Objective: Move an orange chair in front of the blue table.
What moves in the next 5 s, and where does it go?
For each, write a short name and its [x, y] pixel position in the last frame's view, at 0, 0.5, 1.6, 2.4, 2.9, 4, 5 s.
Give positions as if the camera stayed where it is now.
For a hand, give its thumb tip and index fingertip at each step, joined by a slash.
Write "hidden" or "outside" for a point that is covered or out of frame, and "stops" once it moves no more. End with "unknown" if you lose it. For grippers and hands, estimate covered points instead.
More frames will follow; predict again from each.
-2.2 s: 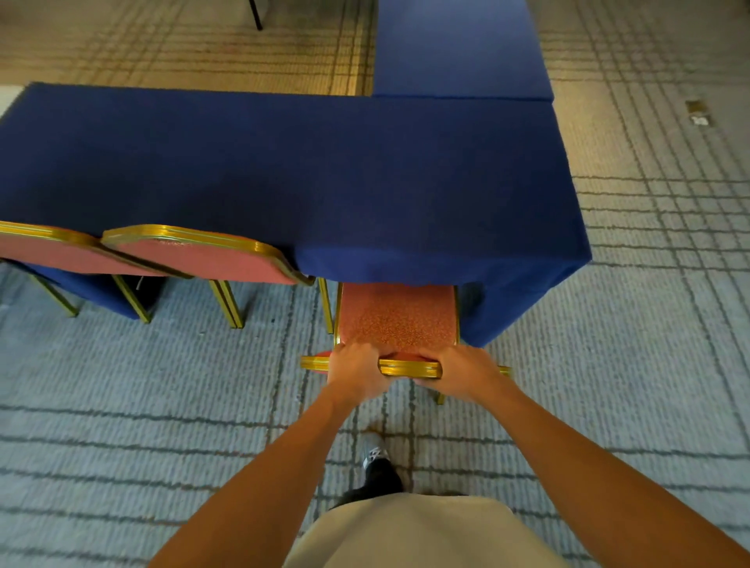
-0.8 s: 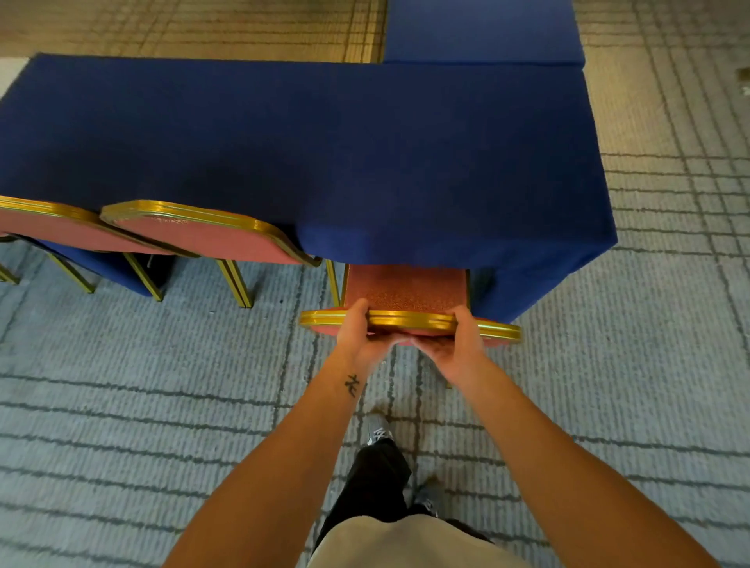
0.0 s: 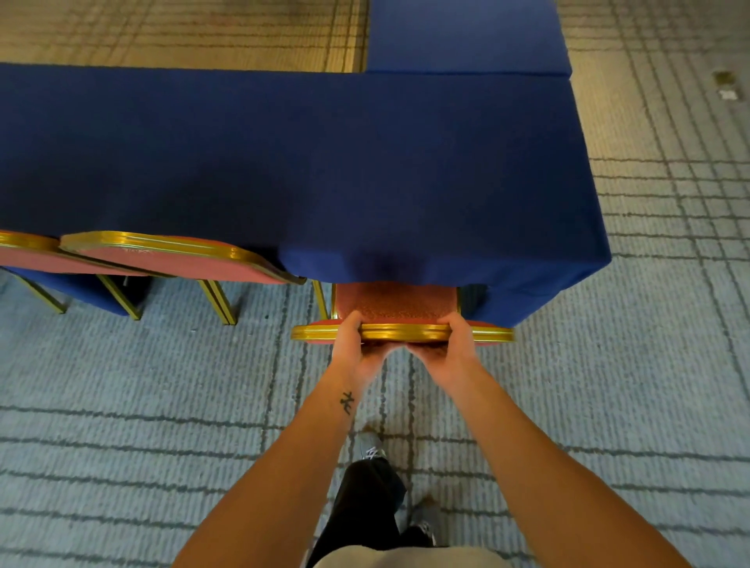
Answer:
orange chair with gold frame: [401, 328] [398, 287] [390, 266] [390, 266] hidden hidden hidden
left hand: [375, 311]/[383, 311] [369, 254]/[374, 250] [307, 269]/[337, 272] outside outside unknown
right hand: [432, 320]/[428, 318] [419, 255]/[415, 254] [388, 255]/[364, 272] outside outside unknown

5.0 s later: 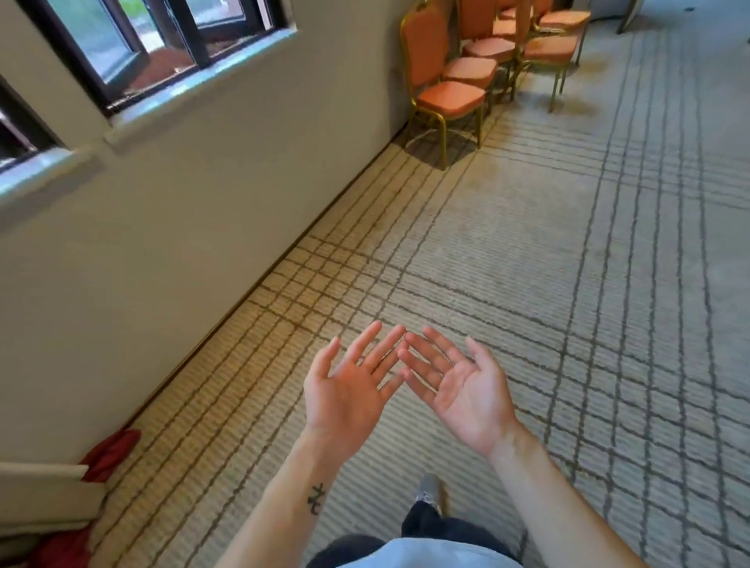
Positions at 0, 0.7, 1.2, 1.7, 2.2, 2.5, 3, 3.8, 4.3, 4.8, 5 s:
left hand: [345, 339]/[381, 330] [347, 167]/[369, 169] [353, 105]/[371, 110] [360, 58]/[375, 63] [357, 41]/[369, 47] [359, 14]/[370, 20] [375, 8]/[384, 15] outside/[399, 1] outside outside outside
right hand: [463, 340]/[425, 338] [412, 165]/[392, 174] [406, 105]/[389, 115] [407, 63]/[393, 72] [395, 39]/[384, 47] [399, 15]/[388, 22] [412, 12]/[402, 18] outside outside outside/[419, 0] outside/[418, 3]

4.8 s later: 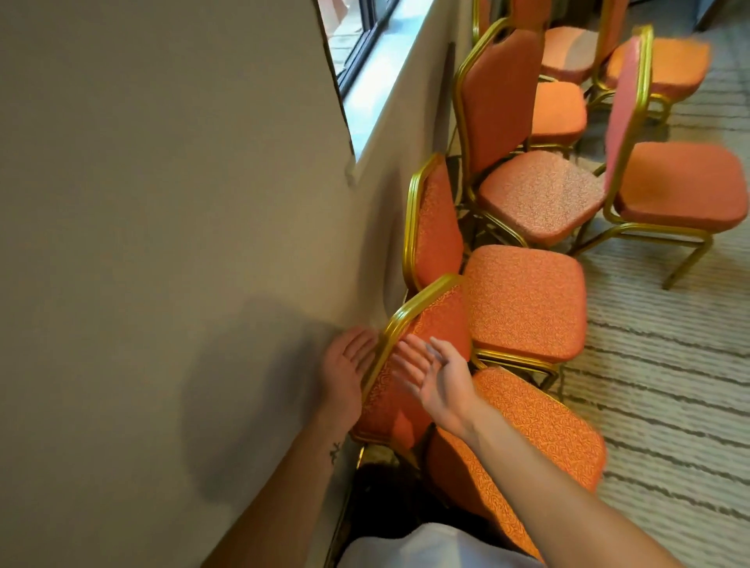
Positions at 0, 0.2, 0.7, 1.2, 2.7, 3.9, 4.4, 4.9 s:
orange chair with gold frame: [451, 410] [451, 410] [451, 410] [481, 430] [607, 535] [611, 552] [613, 546] [596, 553]
left hand: [346, 336]/[369, 329] [360, 321]/[380, 316] [368, 313]/[391, 315] [425, 344]/[452, 358] outside outside outside outside
right hand: [427, 340]/[403, 337] [421, 332]/[400, 328] [424, 336]/[408, 331] [509, 385]/[469, 368] outside outside outside outside

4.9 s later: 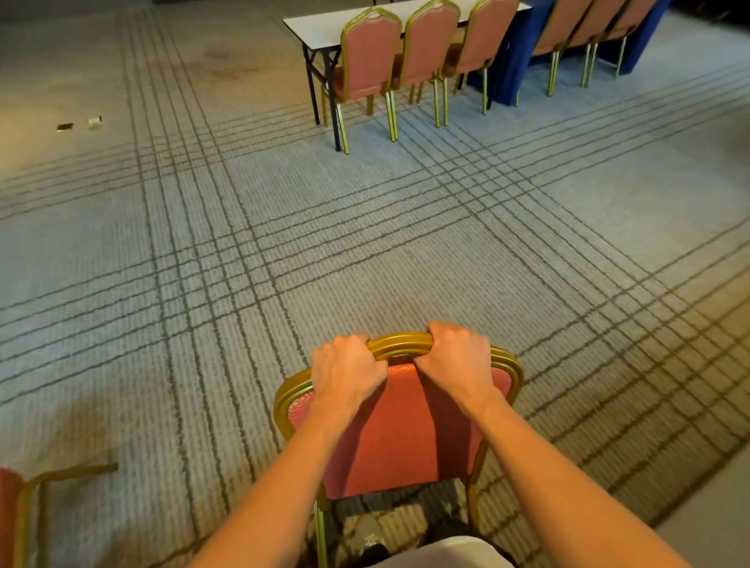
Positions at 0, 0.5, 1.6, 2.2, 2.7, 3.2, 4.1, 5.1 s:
orange chair with gold frame: [401, 422] [421, 430] [600, 289] [648, 177] [688, 118] [674, 77] [682, 28] outside
left hand: [374, 358]/[366, 355] [391, 359]/[380, 363] [585, 233]/[569, 237] [640, 149]/[628, 143] [679, 95]/[667, 91] [667, 60]/[657, 58] [680, 14]/[674, 10] outside
right hand: [421, 350]/[431, 348] [441, 351]/[456, 350] [615, 245]/[638, 244] [666, 154]/[691, 156] [703, 93]/[721, 98] [688, 58]/[704, 59] [695, 14]/[708, 15] outside

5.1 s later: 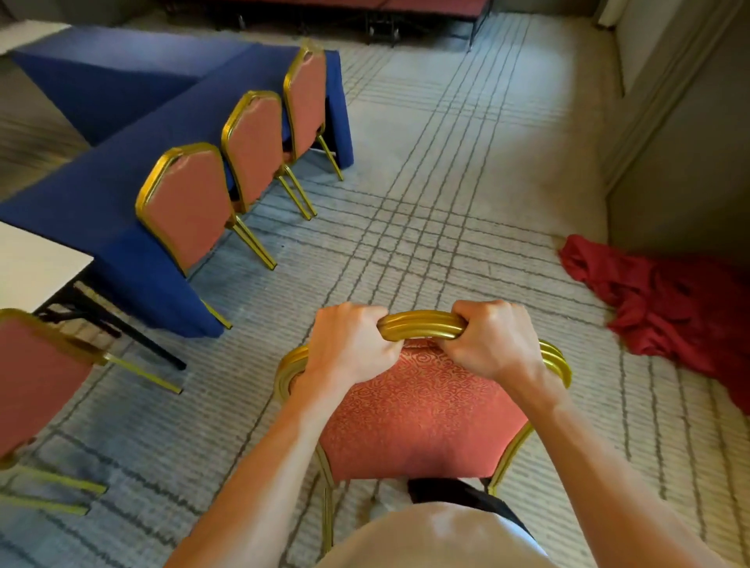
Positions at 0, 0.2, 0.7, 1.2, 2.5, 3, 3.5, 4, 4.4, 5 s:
orange chair with gold frame: [420, 408] [431, 319] [445, 183] [430, 112] [413, 20] outside outside outside outside outside
left hand: [395, 335]/[371, 341] [410, 265]/[392, 266] [428, 151]/[414, 150] [421, 92]/[410, 87] [404, 14]/[399, 8] outside outside outside outside outside
right hand: [434, 332]/[470, 339] [444, 264]/[471, 266] [452, 150]/[464, 152] [439, 88]/[452, 86] [416, 9]/[427, 7] outside outside outside outside outside

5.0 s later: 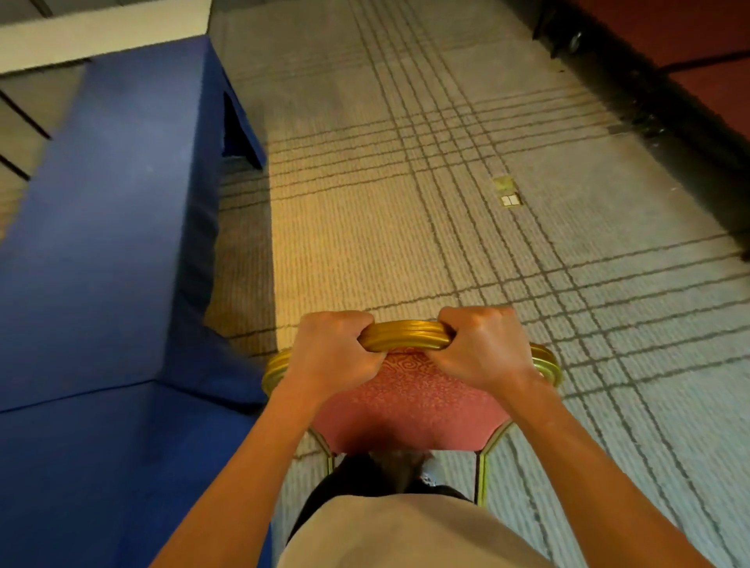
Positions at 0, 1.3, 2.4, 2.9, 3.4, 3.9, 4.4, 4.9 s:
orange chair with gold frame: [410, 396] [251, 141] [121, 166] [150, 177] [190, 184] [235, 193] [273, 200] [279, 192]
left hand: [379, 344]/[356, 349] [215, 139]/[203, 134] [99, 187]/[84, 181] [123, 193]/[120, 193] [175, 194]/[167, 197] [246, 193]/[230, 199] [292, 200]/[273, 205] [297, 199]/[285, 204]
right hand: [424, 336]/[455, 340] [235, 116]/[247, 110] [98, 156]/[102, 138] [126, 171]/[129, 161] [176, 177]/[170, 177] [247, 184]/[226, 196] [290, 189]/[271, 200] [300, 181]/[285, 183]

